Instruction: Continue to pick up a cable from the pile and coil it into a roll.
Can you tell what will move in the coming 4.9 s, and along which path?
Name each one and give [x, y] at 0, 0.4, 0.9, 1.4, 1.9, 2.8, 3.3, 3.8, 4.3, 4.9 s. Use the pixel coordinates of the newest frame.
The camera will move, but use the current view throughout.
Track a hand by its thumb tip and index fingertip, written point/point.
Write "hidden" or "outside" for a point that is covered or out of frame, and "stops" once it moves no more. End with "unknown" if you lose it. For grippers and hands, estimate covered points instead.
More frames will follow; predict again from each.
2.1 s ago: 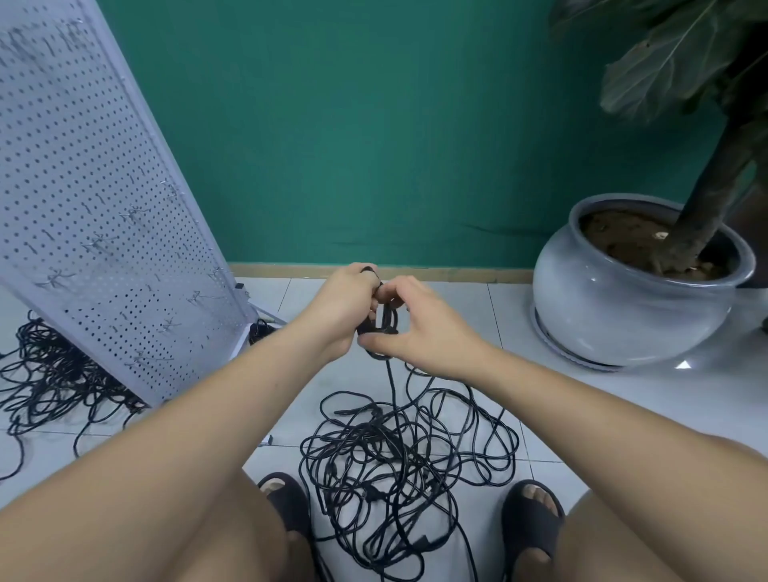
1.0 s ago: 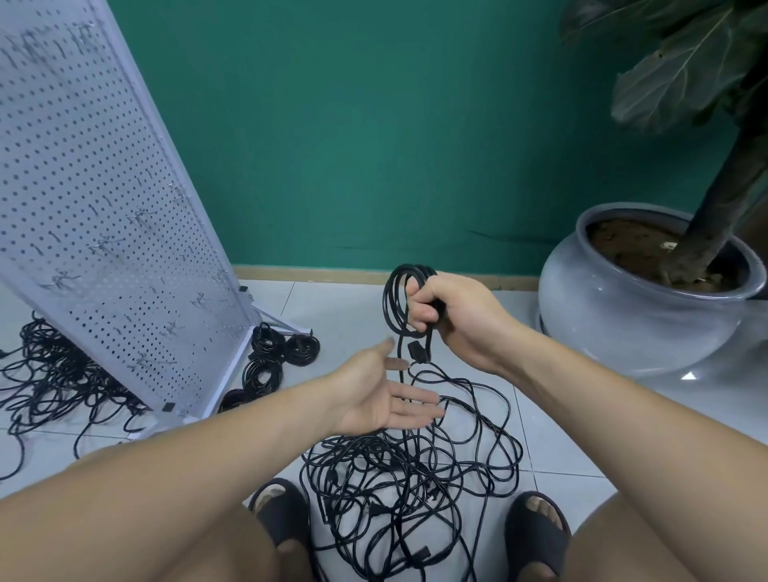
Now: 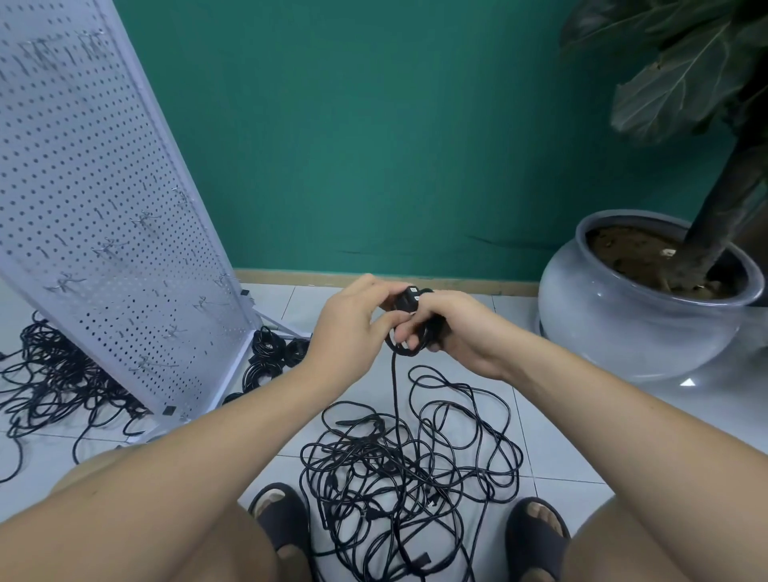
black power cable: [413, 322] [417, 317] [407, 342] [408, 310] [421, 310] [446, 262] [464, 249] [425, 321] [448, 238] [449, 298]
left hand: [398, 314]/[411, 291] [407, 304]/[409, 276] [392, 324]/[427, 319] [407, 307]/[406, 314] [405, 294]/[402, 300] [414, 304]/[420, 348] [451, 334]/[448, 350] [426, 271]/[401, 287] [449, 325]/[443, 356] [432, 344]/[417, 363]
right hand: [415, 319]/[400, 319] [418, 279]/[402, 302] [396, 332]/[408, 341] [404, 316]/[397, 314] [421, 331]/[411, 310] [456, 210]/[473, 249] [439, 251]/[463, 267] [429, 263]/[430, 323] [452, 201]/[447, 243] [416, 302]/[453, 316]

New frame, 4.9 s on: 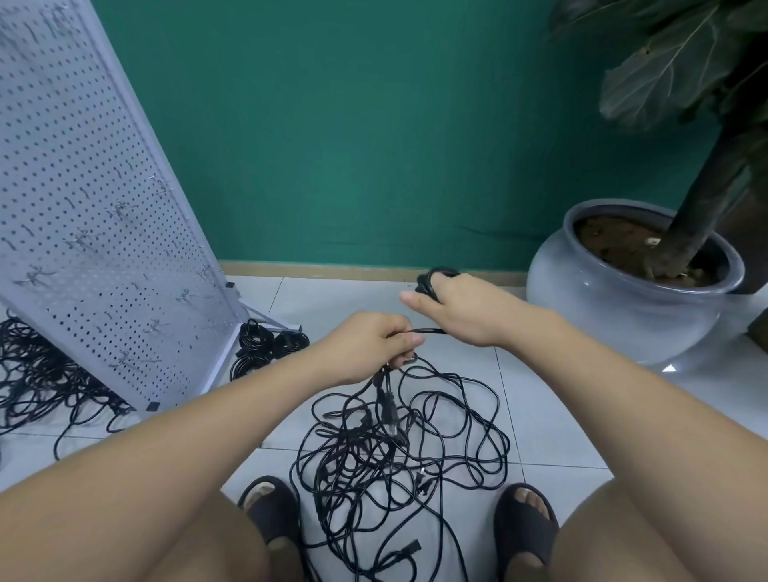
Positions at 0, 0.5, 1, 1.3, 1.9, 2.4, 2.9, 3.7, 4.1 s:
black power cable: [437, 288] [413, 333] [439, 248] [442, 242] [443, 241] [419, 239] [466, 213] [412, 343] [414, 336]
left hand: [420, 335]/[405, 355] [398, 291]/[387, 313] [406, 306]/[420, 302] [423, 325]/[409, 312] [408, 316]/[402, 313] [422, 293]/[424, 310] [445, 312]/[454, 321] [347, 268]/[343, 282] [393, 280]/[391, 297]
right hand: [404, 293]/[441, 307] [394, 285]/[421, 326] [451, 193]/[461, 241] [455, 187]/[466, 236] [457, 188]/[464, 236] [415, 216]/[435, 240] [431, 219]/[454, 230] [411, 349]/[419, 351] [409, 335]/[423, 334]

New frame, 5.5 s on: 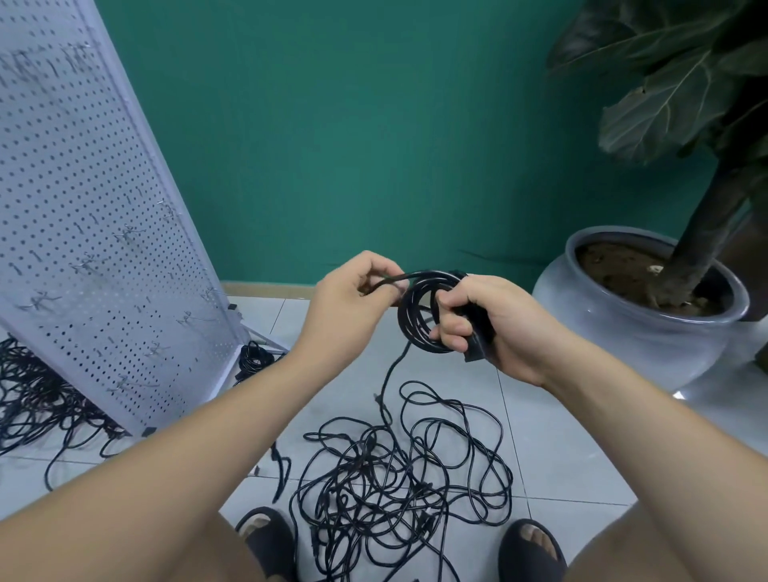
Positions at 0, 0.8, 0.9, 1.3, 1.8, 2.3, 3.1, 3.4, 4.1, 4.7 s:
black power cable: [434, 312] [462, 243] [467, 249] [466, 296] [408, 371] [426, 346] [430, 342] [429, 322] [444, 258] [475, 274]
left hand: [400, 287]/[400, 282] [432, 346]/[451, 343] [427, 340]/[446, 336] [358, 291]/[371, 302] [355, 318]/[367, 321] [395, 325]/[398, 322] [363, 327]/[386, 311] [402, 317]/[413, 303] [433, 357]/[448, 367] [419, 348]/[411, 362]
right hand: [444, 300]/[463, 308] [444, 242]/[447, 265] [441, 251]/[453, 267] [439, 303]/[464, 312] [389, 364]/[419, 366] [413, 336]/[435, 343] [419, 331]/[435, 345] [423, 304]/[446, 328] [439, 238]/[446, 262] [438, 287]/[469, 293]

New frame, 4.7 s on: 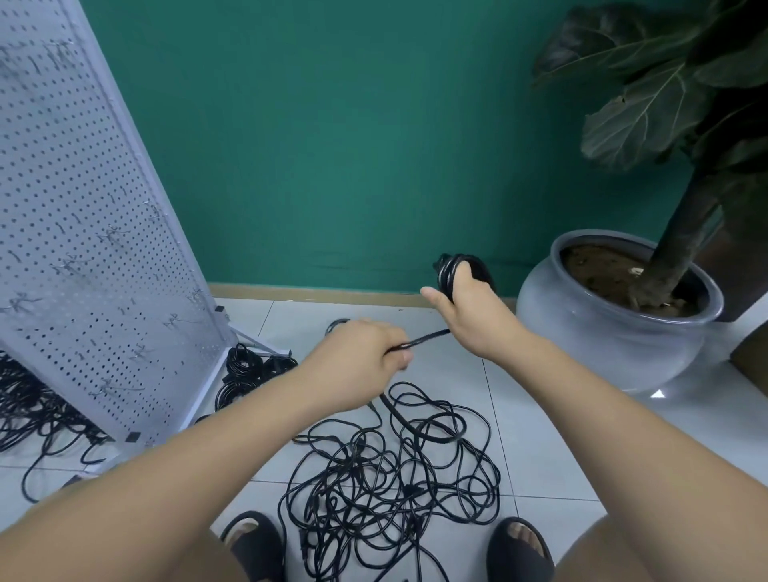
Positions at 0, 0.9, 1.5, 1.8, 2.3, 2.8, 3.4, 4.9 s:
black power cable: [462, 276] [440, 321] [432, 313] [429, 306] [411, 290] [452, 256] [401, 342] [397, 327]
left hand: [408, 348]/[399, 362] [306, 274]/[314, 283] [346, 315]/[376, 297] [416, 344]/[423, 329] [408, 318]/[403, 350] [447, 357]/[451, 382] [366, 274]/[364, 287] [381, 271]/[368, 281]
right hand: [427, 288]/[457, 295] [441, 289]/[455, 315] [437, 285]/[446, 310] [438, 273]/[444, 302] [424, 257]/[426, 285] [422, 254]/[440, 270] [386, 323]/[409, 353] [388, 313]/[392, 339]

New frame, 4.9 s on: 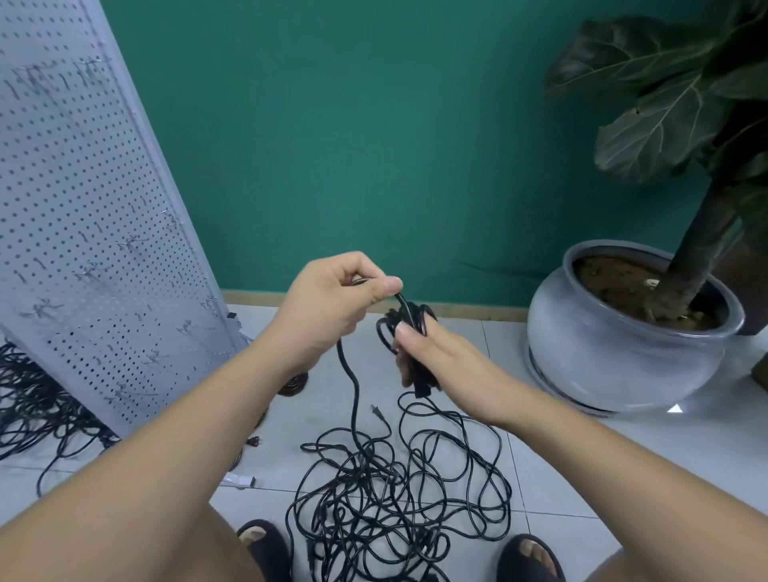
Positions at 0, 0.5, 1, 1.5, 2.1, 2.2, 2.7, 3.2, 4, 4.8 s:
black power cable: [409, 338] [429, 289] [487, 266] [425, 336] [443, 293] [454, 280] [465, 286] [410, 340] [464, 271] [408, 342]
left hand: [393, 283]/[380, 292] [405, 298]/[405, 328] [469, 363]/[459, 394] [407, 287]/[388, 299] [414, 343]/[424, 357] [439, 340]/[442, 367] [458, 351]/[443, 366] [378, 266]/[368, 279] [469, 364]/[458, 399] [392, 273]/[378, 288]
right hand: [400, 325]/[403, 350] [420, 291]/[418, 318] [458, 269]/[473, 283] [423, 325]/[425, 350] [436, 294]/[439, 312] [440, 282]/[441, 295] [445, 301]/[461, 302] [414, 312]/[417, 358] [475, 245]/[455, 270] [423, 306]/[410, 366]

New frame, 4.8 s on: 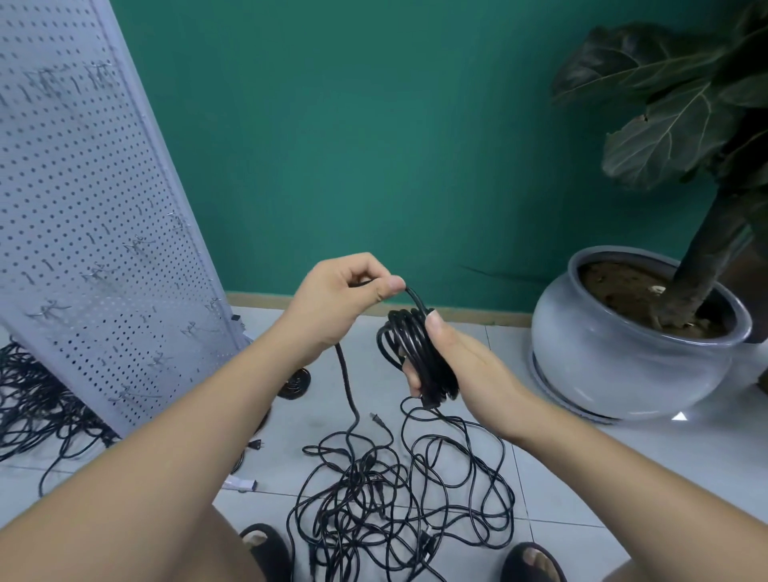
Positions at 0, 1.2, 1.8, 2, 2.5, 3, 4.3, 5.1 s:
black power cable: [415, 348] [461, 312] [426, 324] [433, 312] [480, 272] [433, 348] [466, 296] [464, 304]
left hand: [400, 279]/[386, 293] [450, 336]/[444, 349] [399, 285]/[401, 315] [398, 336]/[415, 358] [465, 380]/[461, 401] [409, 303]/[405, 317] [449, 346]/[457, 354] [435, 324]/[422, 316]
right hand: [431, 313]/[417, 372] [454, 293]/[455, 319] [418, 332]/[422, 346] [431, 314]/[435, 336] [458, 276]/[472, 291] [430, 322]/[428, 361] [463, 314]/[464, 305] [459, 326]/[458, 311]

